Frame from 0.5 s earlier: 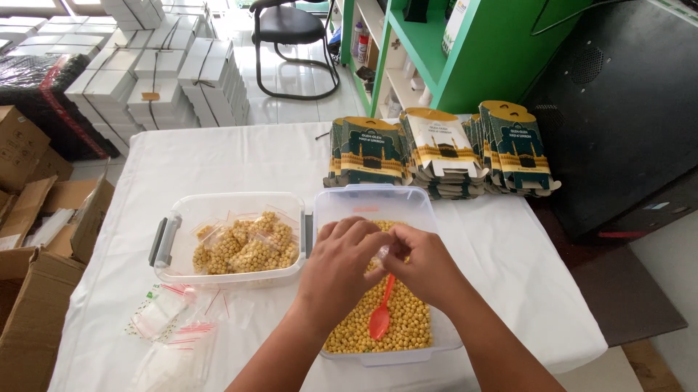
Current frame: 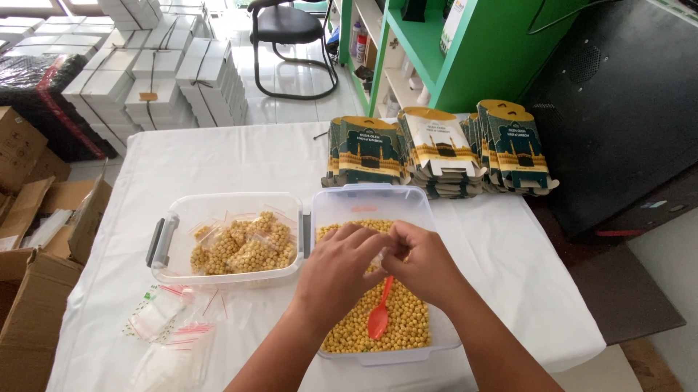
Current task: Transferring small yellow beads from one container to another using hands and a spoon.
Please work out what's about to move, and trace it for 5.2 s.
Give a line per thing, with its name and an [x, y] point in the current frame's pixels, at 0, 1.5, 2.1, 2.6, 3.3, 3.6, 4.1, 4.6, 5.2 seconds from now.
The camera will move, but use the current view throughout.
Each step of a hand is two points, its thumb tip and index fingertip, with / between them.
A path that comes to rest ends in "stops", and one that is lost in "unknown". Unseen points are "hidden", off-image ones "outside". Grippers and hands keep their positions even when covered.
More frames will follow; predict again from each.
red plastic spoon: [381, 313] [383, 308] [400, 235] [362, 326] [412, 246] [398, 241] [399, 309] [398, 293] [399, 238]
small clear zip bag: [381, 256] [364, 249] [370, 254] [364, 246] [370, 254] [371, 256] [367, 253] [368, 254] [372, 257]
left hand: [383, 272]/[390, 245] [380, 259]/[373, 233] [379, 270]/[372, 242] [379, 251]/[370, 230] [381, 264]/[373, 241] [378, 270]/[373, 242] [379, 263]/[368, 240] [379, 264]/[369, 240] [383, 273]/[372, 245]
right hand: [377, 251]/[391, 260] [399, 298]/[396, 299] [421, 227]/[430, 236] [378, 311]/[383, 316] [434, 237]/[433, 245] [415, 231]/[432, 241] [414, 292]/[415, 298] [416, 278]/[410, 283] [422, 232]/[428, 234]

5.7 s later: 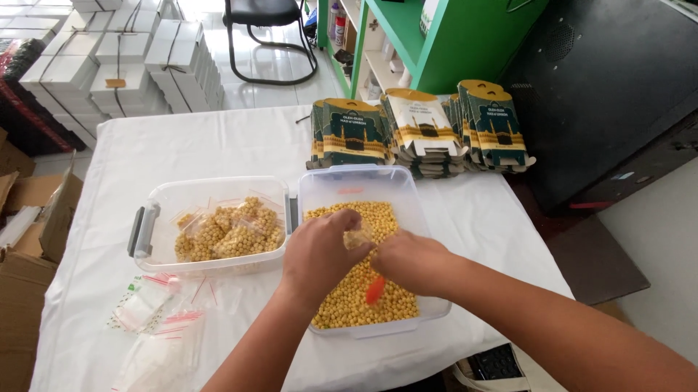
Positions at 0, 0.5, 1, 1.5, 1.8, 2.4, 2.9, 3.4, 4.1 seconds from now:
red plastic spoon: [376, 289] [366, 276] [378, 288] [402, 219] [385, 218] [376, 291] stops
small clear zip bag: [357, 237] [357, 237] [357, 237] [361, 240] [360, 238] [368, 228] [369, 237] stops
left hand: [368, 246]/[357, 222] [370, 247]/[357, 222] [369, 247]/[357, 222] [373, 253]/[359, 228] [368, 251]/[357, 229] [384, 238]/[358, 222] [362, 225]/[361, 220] stops
right hand: [395, 266]/[398, 273] [383, 264]/[387, 267] [387, 276]/[386, 282] [416, 207]/[418, 211] [410, 206]/[414, 216] [371, 246]/[378, 252] [373, 225]/[373, 226] [382, 220]/[380, 229] [374, 230]/[382, 237]

